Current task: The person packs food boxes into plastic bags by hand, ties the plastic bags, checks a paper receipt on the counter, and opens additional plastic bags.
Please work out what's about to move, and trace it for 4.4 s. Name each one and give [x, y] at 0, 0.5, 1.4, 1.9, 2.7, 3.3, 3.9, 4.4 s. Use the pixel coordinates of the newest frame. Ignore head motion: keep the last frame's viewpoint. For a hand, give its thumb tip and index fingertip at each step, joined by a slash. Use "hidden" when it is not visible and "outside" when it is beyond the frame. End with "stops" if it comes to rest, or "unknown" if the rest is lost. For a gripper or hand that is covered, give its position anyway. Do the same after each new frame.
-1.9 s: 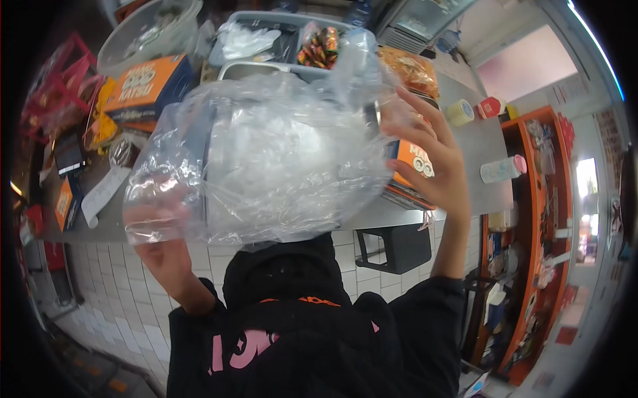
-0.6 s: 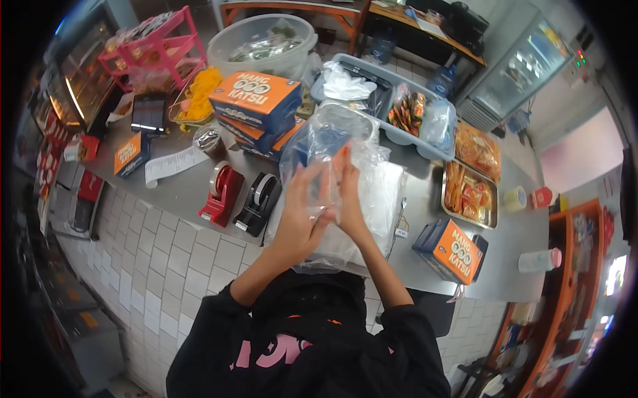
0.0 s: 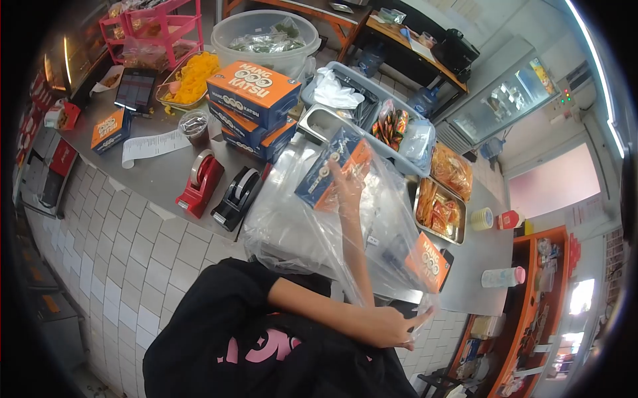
large clear plastic bag: [369, 224] [340, 211] [304, 207] [332, 204] [332, 204] [317, 206] [309, 201] [340, 199]
orange and blue food box: [334, 171] [351, 181] [323, 200] stops
orange and blue food box: [424, 261] [424, 261] [424, 261] [424, 261] [424, 261] [426, 240] [339, 203] [351, 198]
left hand: [406, 347]/[404, 337] [309, 209]/[314, 198] [292, 234]/[274, 197] outside [261, 52]/[264, 58] [216, 201]/[226, 187] [263, 155]/[277, 149] [319, 163]/[323, 143]
right hand: [334, 162]/[376, 148] [352, 182]/[381, 169] [299, 200]/[327, 172] [266, 234]/[267, 217] [369, 277]/[373, 254] [425, 268]/[436, 230] [334, 226]/[355, 182] [342, 201]/[363, 186]

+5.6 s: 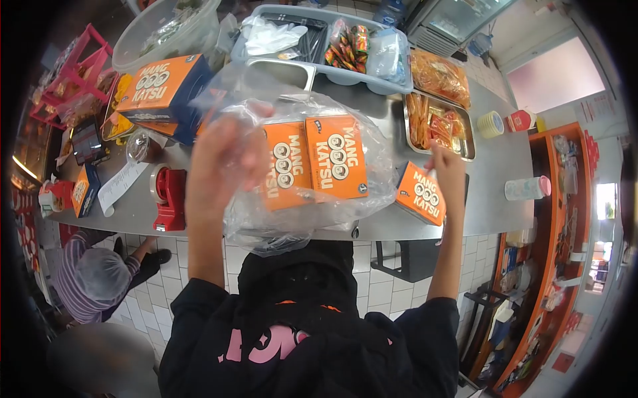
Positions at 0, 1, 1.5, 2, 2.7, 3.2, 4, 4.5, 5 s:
large clear plastic bag: [304, 159] [307, 139] [284, 125] [281, 115] [290, 172] [266, 161] [253, 129] [286, 134] [244, 156]
orange and blue food box: [423, 193] [423, 193] [533, 107] [308, 157] [306, 170] [236, 152] stops
orange and blue food box: [161, 88] [161, 88] [161, 88] [161, 88] [161, 88] [152, 92] [246, 151] [218, 145] [218, 145]
orange and blue food box: [164, 119] [164, 119] [164, 119] [164, 119] [164, 119] [164, 119] [164, 119] [164, 119] [126, 69]
left hand: [220, 126]/[263, 105] [108, 50]/[152, 46] [137, 18]/[173, 24] [142, 34]/[176, 51] [145, 142]/[189, 134] [153, 225]/[182, 229] [132, 88]/[164, 97] [175, 192]/[188, 197] [149, 160]/[166, 179]
right hand: [432, 151]/[431, 163] [421, 213]/[421, 158] [518, 121]/[572, 88] [289, 150]/[332, 82] [303, 146]/[326, 120] [148, 122]/[141, 72] [236, 140]/[279, 118] [120, 96]/[138, 70] [129, 106]/[114, 36]

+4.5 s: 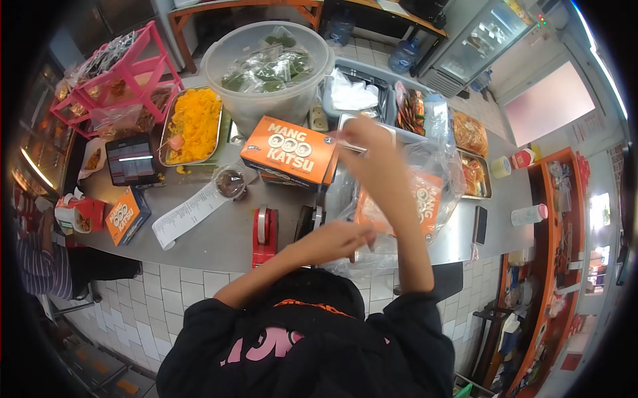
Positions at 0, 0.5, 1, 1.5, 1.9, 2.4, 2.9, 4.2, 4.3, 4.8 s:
large clear plastic bag: [414, 194] [388, 209] [423, 192] [396, 204] [384, 214] [372, 208] [411, 191] [393, 206] [381, 200] [430, 197]
orange and blue food box: [289, 151] [332, 121] [430, 199] [419, 207] [407, 217] [407, 217] [407, 217] [407, 217] [407, 217] hidden
orange and blue food box: [287, 177] [287, 177] [287, 177] [287, 177] [287, 160] [428, 156] [374, 207] [377, 199] stops
orange and blue food box: [289, 178] [289, 178] [289, 178] [289, 178] [289, 178] [289, 178] [289, 178] [353, 97] [424, 128] [430, 202]
left hand: [368, 238]/[370, 241] [344, 212]/[349, 227] [385, 126]/[395, 138] [375, 197]/[384, 176] [364, 238]/[377, 223] [361, 162]/[375, 156] [384, 141]/[395, 129] [356, 186]/[366, 188] [339, 152]/[354, 154] [413, 151]/[423, 133]
right hand: [330, 148]/[343, 128] [341, 162]/[331, 80] [409, 225]/[440, 178] [429, 183]/[431, 180] [293, 176]/[278, 133] [420, 182]/[496, 123] [379, 186]/[414, 161] [374, 175]/[383, 62] [401, 198]/[454, 107] [410, 194]/[453, 175]

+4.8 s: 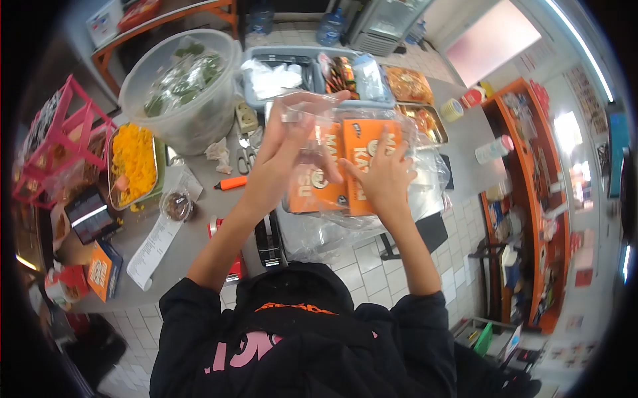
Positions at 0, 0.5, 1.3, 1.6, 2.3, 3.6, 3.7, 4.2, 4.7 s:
large clear plastic bag: [349, 164] [436, 164] [489, 159] [445, 166] stops
orange and blue food box: [316, 174] [366, 164] [467, 165] [418, 168] stops
orange and blue food box: [373, 165] [431, 168] [485, 165] [461, 163] stops
long paper receipt: [158, 244] [158, 244] [158, 244] [158, 244] [158, 244] [181, 253] [184, 252] [183, 254] [181, 246]
left hand: [307, 120]/[320, 97] [366, 74]/[384, 75] [478, 118]/[480, 128] [397, 152]/[389, 149] [315, 192]/[312, 182] [174, 308]/[173, 314] [179, 309]/[178, 313] [163, 232]/[162, 214] [154, 223]/[153, 210]
right hand: [347, 164]/[389, 130] [478, 167]/[491, 174] [517, 157]/[519, 165] [475, 174]/[467, 171] [444, 203]/[439, 205] [173, 223]/[151, 205] [179, 226]/[154, 210] [167, 231]/[152, 207] [227, 204]/[232, 179]

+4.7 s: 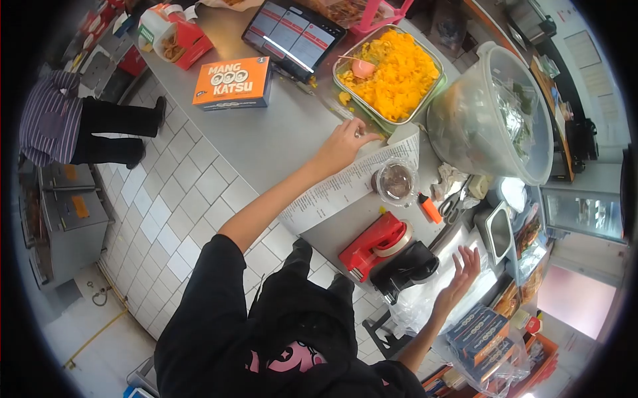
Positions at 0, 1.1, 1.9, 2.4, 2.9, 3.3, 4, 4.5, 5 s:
large clear plastic bag: [485, 350] [485, 350] [485, 350] [485, 350] [485, 350] [485, 350] [485, 350] [499, 362] [501, 360]
orange and blue food box: [232, 83] [232, 83] [232, 83] [232, 83] [232, 83] [330, 145] outside [508, 357] [498, 352]
left hand: [357, 146]/[376, 140] [308, 193]/[329, 188] [266, 215]/[284, 200] [240, 202]/[250, 185] [225, 92]/[232, 56] [286, 183]/[348, 111] [509, 395]/[524, 388] [520, 369]/[517, 369] [505, 381]/[509, 376]
right hand: [470, 274]/[475, 249] [466, 286]/[467, 268] [464, 300]/[467, 283] [463, 304]/[466, 289] [450, 323]/[458, 314] [449, 327]/[451, 314] outside [517, 376]/[511, 364] [509, 372]/[510, 374]

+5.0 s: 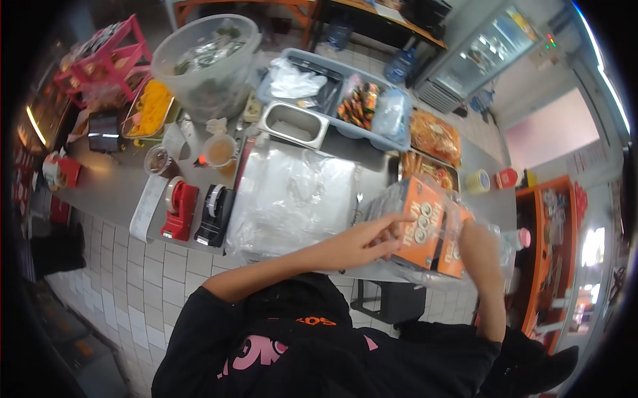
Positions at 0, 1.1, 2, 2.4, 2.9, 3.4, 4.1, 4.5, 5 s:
large clear plastic bag: [434, 229] [398, 197] stops
orange and blue food box: [414, 223] [389, 194] stops
small clear plastic bag: hidden [262, 77] [195, 240] [195, 244] [175, 249] [179, 221] [214, 210] [209, 224] [219, 229]
thin translucent plastic bag: hidden [291, 75] [283, 80] [284, 81] [272, 80] [267, 71] [259, 112] [249, 126] [242, 175]
left hand: [402, 244]/[417, 233] [242, 225]/[253, 224] [202, 229]/[207, 224] [193, 235]/[200, 228] [170, 243]/[179, 237] [175, 202]/[194, 197] [224, 195]/[234, 194] [216, 211]/[228, 208] [229, 224]/[227, 207]
right hand: [453, 232]/[465, 234] [254, 83]/[256, 75] [292, 90]/[293, 91] [295, 98]/[293, 92] [292, 78]/[294, 78] [294, 75]/[292, 80] [268, 145]/[265, 135] [277, 121]/[273, 116] [262, 145]/[259, 142]

